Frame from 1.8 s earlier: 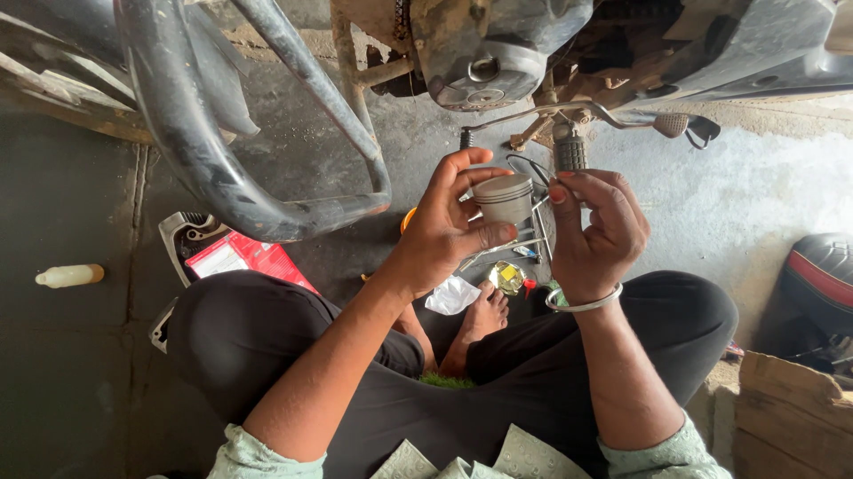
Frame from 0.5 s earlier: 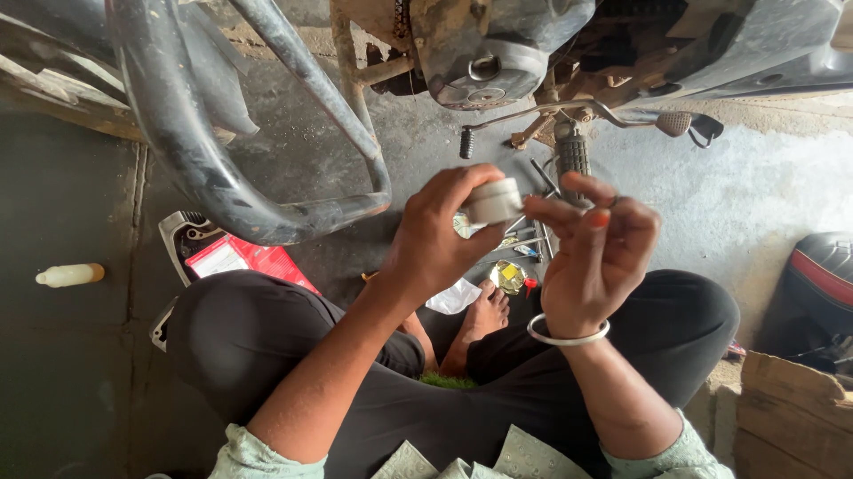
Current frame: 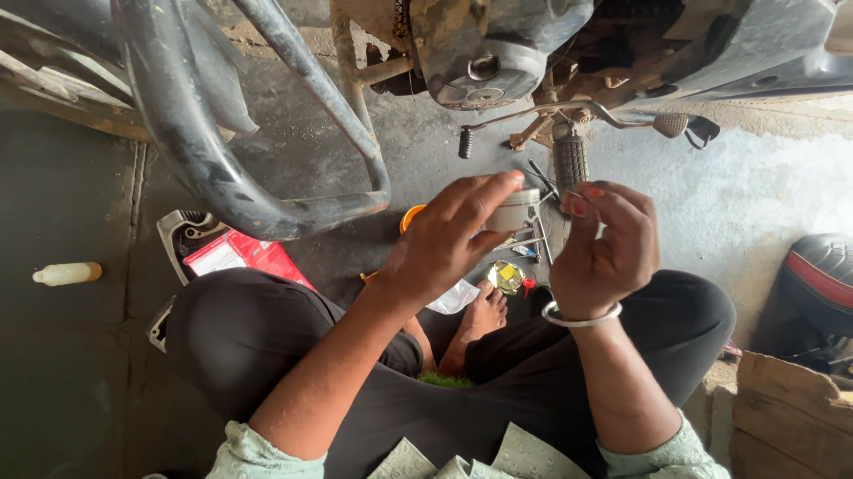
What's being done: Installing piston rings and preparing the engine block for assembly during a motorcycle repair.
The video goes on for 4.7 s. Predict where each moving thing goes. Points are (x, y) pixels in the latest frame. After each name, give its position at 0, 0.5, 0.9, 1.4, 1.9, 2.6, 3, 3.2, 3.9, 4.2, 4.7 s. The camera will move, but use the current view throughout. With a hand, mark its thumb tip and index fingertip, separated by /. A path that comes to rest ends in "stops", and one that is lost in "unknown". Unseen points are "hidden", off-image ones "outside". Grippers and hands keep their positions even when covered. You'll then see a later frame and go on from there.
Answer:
dark piston ring: (557, 198) (515, 177) (525, 178) (528, 194) (526, 195) (523, 191) (523, 194) (521, 193) (521, 199) stops
left hand: (510, 232)/(514, 176) (509, 232)/(534, 188) (508, 223)/(504, 178) (508, 226)/(510, 193) (504, 220)/(508, 189) (498, 216)/(508, 190) (505, 219)/(506, 190) (508, 223)/(506, 192) (516, 230)/(506, 194) stops
right hand: (592, 192)/(600, 187) (540, 205)/(537, 196) (556, 198)/(554, 190) (566, 201)/(575, 200) (562, 201)/(566, 199) (551, 208)/(548, 206) (548, 213)/(549, 212) (543, 218)/(549, 212) (548, 213)/(559, 209) (558, 209)/(562, 216) (543, 219)/(557, 221)

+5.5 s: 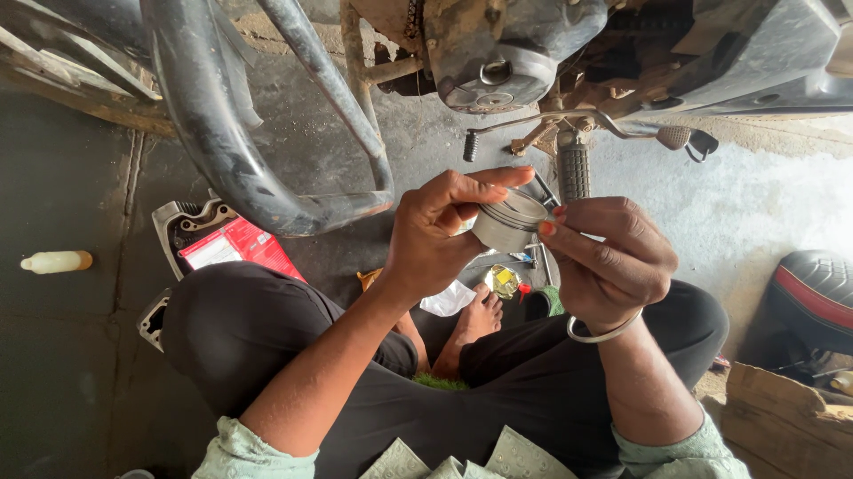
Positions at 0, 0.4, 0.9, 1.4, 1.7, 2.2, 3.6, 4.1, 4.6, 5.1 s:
silver piston: (509, 221) (512, 219) (517, 220) (512, 206) (510, 199) (511, 192) (507, 196) (495, 184) stops
dark piston ring: (517, 208) (517, 206) (522, 207) (517, 194) (515, 189) (518, 185) (514, 190) (498, 176) stops
left hand: (511, 238)/(498, 202) (515, 230)/(504, 198) (520, 233)/(513, 200) (513, 218)/(500, 156) (513, 217)/(498, 149) (517, 223)/(504, 148) (516, 225)/(509, 156) (495, 198)/(500, 148) (495, 198)/(498, 159) (500, 201)/(507, 171)
right hand: (544, 226)/(547, 224) (547, 221)/(552, 217) (551, 215)/(564, 218) (548, 209)/(552, 203) (539, 208)/(540, 205) (537, 212)/(539, 209) (525, 219)/(550, 215) (502, 220)/(530, 199) (494, 223)/(527, 201) (492, 223)/(527, 204)

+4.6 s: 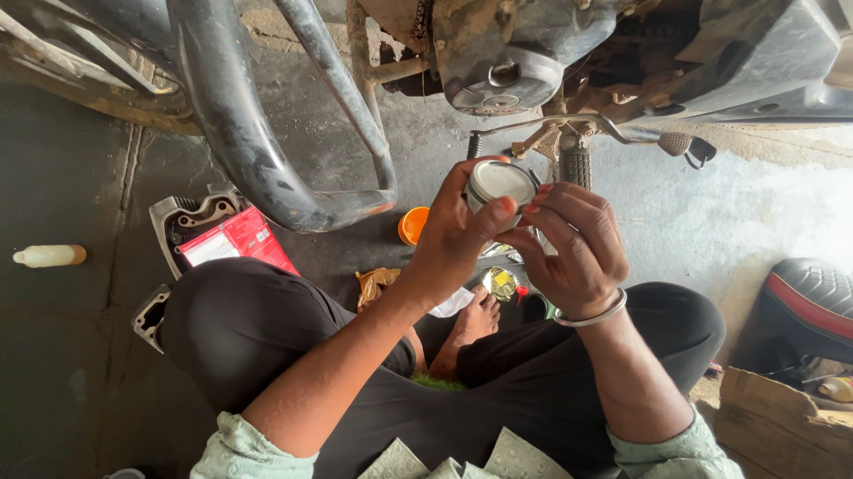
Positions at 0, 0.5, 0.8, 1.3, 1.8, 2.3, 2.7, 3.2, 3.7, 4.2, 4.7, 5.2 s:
silver piston: (500, 190) (503, 192) (496, 197) (497, 195) (493, 195) (489, 195) (492, 194) (487, 198) (499, 195) (488, 195) (497, 203) (490, 205)
dark piston ring: (503, 184) (506, 187) (500, 190) (501, 190) (497, 189) (491, 192) (492, 190) (488, 192) (499, 192) (491, 190) (498, 198) (494, 205)
left hand: (501, 202)/(504, 163) (506, 206)/(513, 175) (497, 198)/(513, 173) (494, 195)/(518, 174) (502, 192)/(508, 156) (491, 188)/(508, 171) (483, 174)/(507, 167) (487, 183)/(508, 176) (479, 172)/(508, 164) (493, 187)/(505, 170) (489, 179)/(517, 175) (504, 199)/(515, 185)
right hand: (499, 227)/(533, 207) (497, 227)/(532, 209) (495, 229)/(528, 211) (500, 227)/(527, 213) (498, 220)/(525, 208) (489, 230)/(515, 216) (495, 222)/(519, 201) (488, 227)/(511, 211) (486, 231)/(518, 208) (482, 228)/(509, 209) (521, 213)/(540, 202) (512, 235)/(526, 224)

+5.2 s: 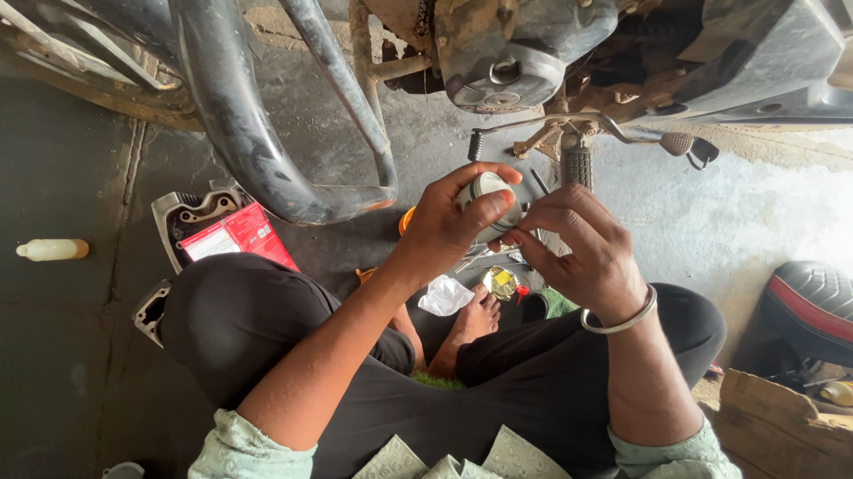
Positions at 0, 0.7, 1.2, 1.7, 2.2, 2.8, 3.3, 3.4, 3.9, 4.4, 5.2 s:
silver piston: (490, 205) (487, 208) (481, 206) (480, 202) (480, 200) (499, 200) (494, 207) (496, 207) (477, 187) (457, 171) (456, 169)
dark piston ring: (494, 205) (492, 208) (488, 204) (485, 198) (483, 196) (502, 195) (497, 201) (498, 201) (478, 181) (458, 166) (457, 164)
left hand: (504, 199)/(515, 184) (508, 206)/(513, 191) (498, 195)/(506, 190) (496, 185)/(501, 181) (488, 178)/(498, 176) (473, 168)/(514, 164) (449, 160)/(529, 171) (451, 160)/(529, 169) (434, 150)/(496, 148) (412, 136)/(468, 128) (407, 132)/(470, 122)
right hand: (512, 235)/(526, 224) (509, 240)/(522, 230) (506, 237)/(518, 230) (508, 226)/(516, 217) (505, 223)/(513, 214) (520, 210)/(535, 204) (489, 246)/(524, 188) (489, 244)/(521, 193) (514, 218)/(543, 187) (465, 239)/(472, 234) (482, 190)/(479, 187)

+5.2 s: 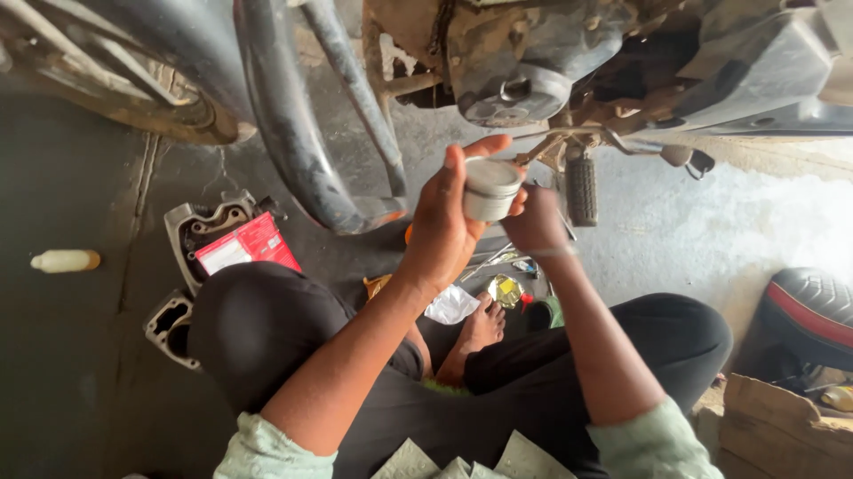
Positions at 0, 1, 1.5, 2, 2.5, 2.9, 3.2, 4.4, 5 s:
silver piston: (490, 189) (530, 225) (547, 240) (550, 247) (555, 264) (555, 269) (549, 250) (545, 231) (527, 218)
shiny piston ring: hidden hidden (565, 243) (578, 245) (571, 273) (584, 296) (575, 270) (569, 231) (536, 214)
left hand: (446, 151)/(505, 142) (507, 204)/(547, 185) (522, 240)/(553, 212) (538, 264)/(562, 221) (546, 286)/(580, 237) (548, 293)/(561, 262) (546, 285)/(547, 248) (521, 269)/(557, 186) (504, 222)/(532, 172)
right hand: (502, 202)/(499, 199) (629, 216)/(666, 216) (566, 276)/(568, 275) (598, 274)/(612, 287) (586, 249)/(627, 228) (585, 255)/(655, 241) (613, 288)/(646, 256) (591, 251)/(597, 256) (553, 240)/(569, 239)

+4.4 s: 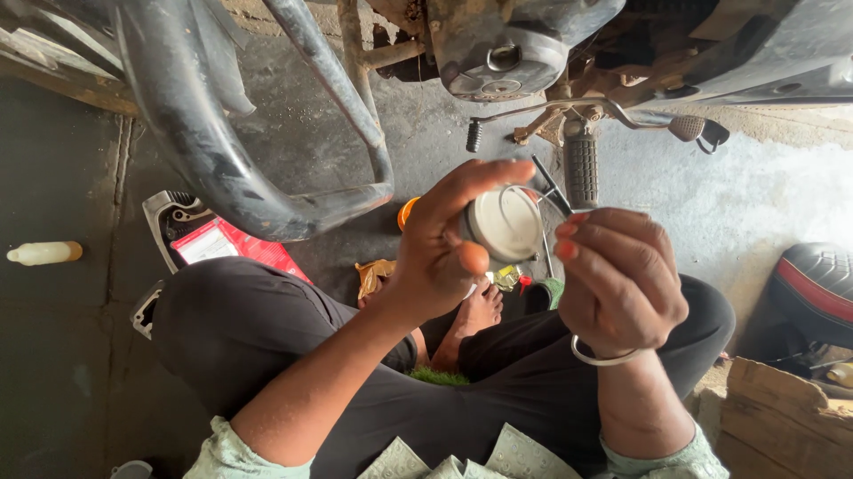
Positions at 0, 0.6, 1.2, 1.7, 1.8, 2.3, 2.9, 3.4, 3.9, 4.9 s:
silver piston: (503, 224) (489, 205) (493, 210) (494, 210) (494, 209) (495, 208) (493, 203) (488, 195) stops
shiny piston ring: (536, 218) (500, 200) (500, 198) (501, 196) (501, 196) (500, 194) (501, 194) (493, 184) stops
left hand: (472, 272)/(519, 168) (456, 215)/(497, 150) (448, 170)/(511, 168) (449, 174)/(508, 177) (450, 176)/(509, 176) (450, 179)/(511, 173) (504, 208)/(517, 164) (491, 190)/(496, 164) (490, 184)/(504, 144) (494, 198)/(511, 146)
right hand: (562, 239)/(566, 247) (522, 227)/(538, 226) (521, 210)/(533, 205) (513, 220)/(519, 215) (515, 220)/(519, 215) (527, 222)/(521, 213) (516, 225)/(537, 213) (476, 242)/(525, 201) (486, 222)/(513, 198) (482, 227)/(517, 212)

